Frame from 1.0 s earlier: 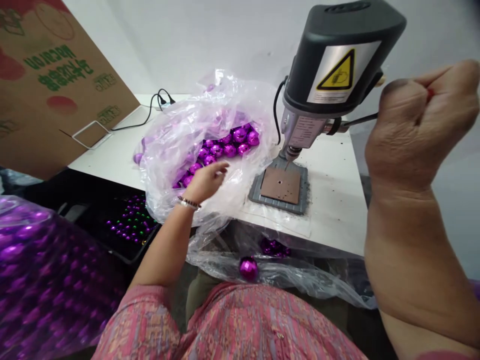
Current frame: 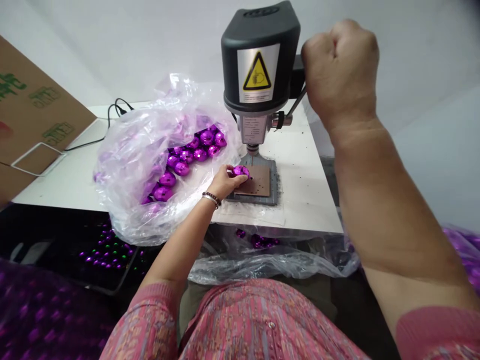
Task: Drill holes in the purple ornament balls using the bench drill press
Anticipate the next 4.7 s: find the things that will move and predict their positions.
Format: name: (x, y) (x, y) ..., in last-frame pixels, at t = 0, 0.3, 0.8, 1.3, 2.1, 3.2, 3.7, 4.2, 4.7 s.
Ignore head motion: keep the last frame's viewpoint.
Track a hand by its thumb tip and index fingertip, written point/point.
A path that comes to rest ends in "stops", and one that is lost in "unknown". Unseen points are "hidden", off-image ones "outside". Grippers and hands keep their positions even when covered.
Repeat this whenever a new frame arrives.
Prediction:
drill press lever with red knob: (334, 55) (332, 49) (332, 47) (318, 126) (301, 159) (335, 87) (335, 65) (332, 56) (330, 48)
shiny purple ornament ball: (241, 174) (244, 173) (252, 172) (253, 173) (252, 174) hidden hidden hidden hidden
shiny purple ornament ball: (181, 169) (181, 169) (181, 169) (181, 169) (181, 169) (183, 169) (231, 179) (241, 175) (250, 174)
left hand: (247, 176)/(237, 170) (250, 180)/(239, 168) (254, 182)/(252, 166) (256, 183)/(253, 168) (257, 183)/(253, 166) (188, 172)/(184, 164) (228, 178)/(229, 168) (248, 174)/(241, 168) (254, 180)/(248, 165)
right hand: (316, 35)/(327, 57) (317, 27)/(323, 53) (320, 24)/(325, 52) (298, 114)/(312, 122) (289, 155)/(291, 155) (314, 77)/(313, 93) (317, 53)/(327, 73) unknown

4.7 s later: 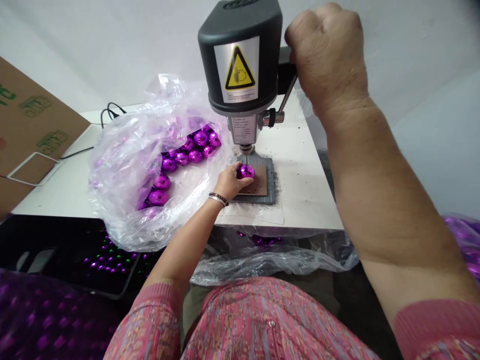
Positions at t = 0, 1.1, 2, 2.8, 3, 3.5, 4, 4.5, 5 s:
drill press lever with red knob: (319, 38) (302, 144) (290, 165) (322, 82) (324, 82) (323, 85) (321, 85) (320, 40) (320, 36)
shiny purple ornament ball: (246, 174) (249, 173) (249, 174) (241, 245) (236, 261) hidden hidden hidden hidden
shiny purple ornament ball: (157, 198) (157, 198) (157, 198) (157, 198) (166, 196) (192, 189) (225, 181) (235, 171) (242, 172)
shiny purple ornament ball: (161, 183) (161, 183) (161, 183) (161, 183) (164, 182) (173, 179) (167, 193) stops
left hand: (251, 179)/(244, 164) (255, 181)/(247, 164) (255, 181)/(249, 166) (230, 235)/(234, 209) (176, 186)/(180, 182) (179, 184)/(175, 171) (219, 178)/(227, 172) (240, 173)/(227, 168) (249, 177)/(240, 164)
right hand: (301, 18)/(300, 45) (285, 139)/(288, 139) (282, 154)/(285, 154) (306, 68)/(308, 88) (306, 71)/(308, 93) (300, 75)/(299, 87) (298, 74)/(307, 88) (301, 20)/(316, 46) (305, 17)/(316, 42)

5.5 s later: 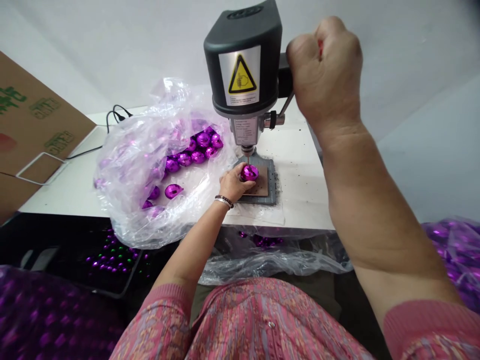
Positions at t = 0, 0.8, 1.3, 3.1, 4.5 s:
drill press lever with red knob: (320, 50) (299, 153) (293, 161) (319, 48) (299, 148)
shiny purple ornament ball: (173, 191) (173, 191) (173, 191) (238, 176) (250, 174)
left hand: (253, 183)/(247, 164) (254, 183)/(247, 164) (254, 183)/(248, 165) (245, 176)/(241, 171) (255, 181)/(250, 167)
right hand: (302, 38)/(316, 55) (285, 144)/(288, 145) (282, 153)/(287, 153) (300, 26)/(301, 51) (284, 142)/(287, 143)

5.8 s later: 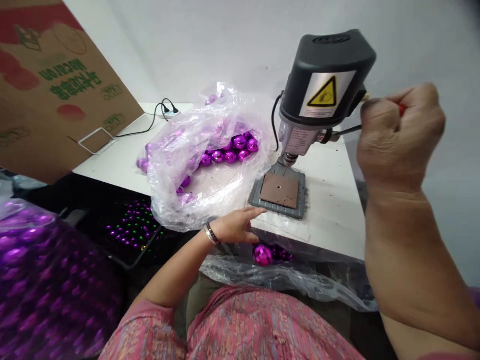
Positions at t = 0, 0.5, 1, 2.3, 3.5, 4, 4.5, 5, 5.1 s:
drill press lever with red knob: (401, 109) (397, 118) (391, 125) (403, 71) (403, 66) (402, 101) (385, 134) (356, 166) (354, 167)
shiny purple ornament ball: hidden hidden hidden (262, 187) (274, 181) (279, 183) stops
left hand: (256, 233)/(266, 209) (186, 163)/(175, 153) unknown
right hand: (376, 98)/(368, 110) (372, 104)/(367, 118) (365, 115)/(366, 124) (388, 57)/(397, 76) (386, 52)/(399, 73) (375, 87)/(394, 100) (364, 121)/(377, 131) (342, 156)/(344, 158) (341, 157)/(342, 160)

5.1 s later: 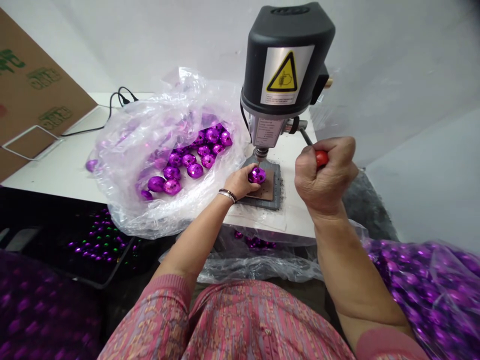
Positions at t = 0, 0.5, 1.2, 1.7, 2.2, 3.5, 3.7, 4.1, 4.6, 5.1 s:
drill press lever with red knob: (320, 158) (319, 163) (355, 105) (354, 112) (353, 116) (360, 70) (360, 52) (360, 52) (358, 86) (324, 153)
shiny purple ornament ball: (257, 176) (259, 176) (253, 180) (237, 234) hidden hidden hidden hidden hidden hidden
shiny purple ornament ball: (195, 171) (195, 171) (195, 171) (193, 172) hidden (249, 173) (249, 173) (254, 174) stops
left hand: (258, 185)/(258, 167) (258, 186)/(258, 167) (253, 190)/(251, 168) (197, 173)/(195, 163) unknown
right hand: (308, 148)/(310, 151) (306, 154)/(309, 156) (334, 100)/(334, 115) (336, 103)/(340, 117) (334, 105)/(336, 119) (337, 60)/(355, 79) (344, 35)/(353, 61) (347, 33)/(351, 57) (332, 74)/(351, 91) (309, 145)/(310, 149)

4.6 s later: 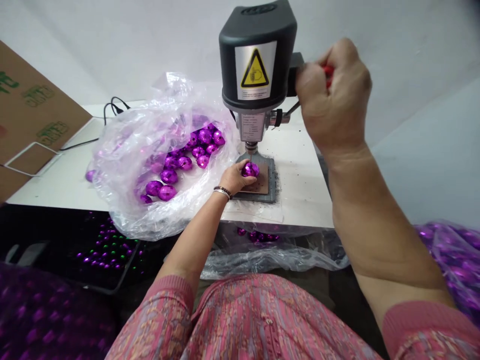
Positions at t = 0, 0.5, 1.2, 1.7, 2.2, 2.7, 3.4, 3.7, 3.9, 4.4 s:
drill press lever with red knob: (328, 76) (305, 142) (314, 127) (331, 83) (329, 85) (331, 46) (329, 44) (327, 43) (328, 43) (316, 119)
shiny purple ornament ball: (251, 171) (250, 171) (250, 171) (243, 225) hidden hidden hidden hidden hidden hidden
shiny purple ornament ball: (203, 161) (203, 161) (203, 161) (203, 161) (197, 156) (240, 176) (243, 172) (248, 171) stops
left hand: (255, 179)/(248, 161) (255, 179)/(248, 161) (255, 179)/(250, 163) (225, 201)/(233, 184) (203, 160)/(198, 148) (238, 172)/(240, 172) (248, 173)/(245, 168) (252, 176)/(246, 163) (255, 180)/(249, 163) (256, 179)/(248, 162)
right hand: (303, 67)/(321, 81) (290, 136)/(293, 140) (298, 116)/(301, 124) (311, 70)/(307, 87) (309, 75)/(315, 92) (310, 28)/(311, 52) (312, 23)/(317, 49) (311, 24)/(317, 51) (310, 23)/(317, 50) (297, 107)/(309, 116)

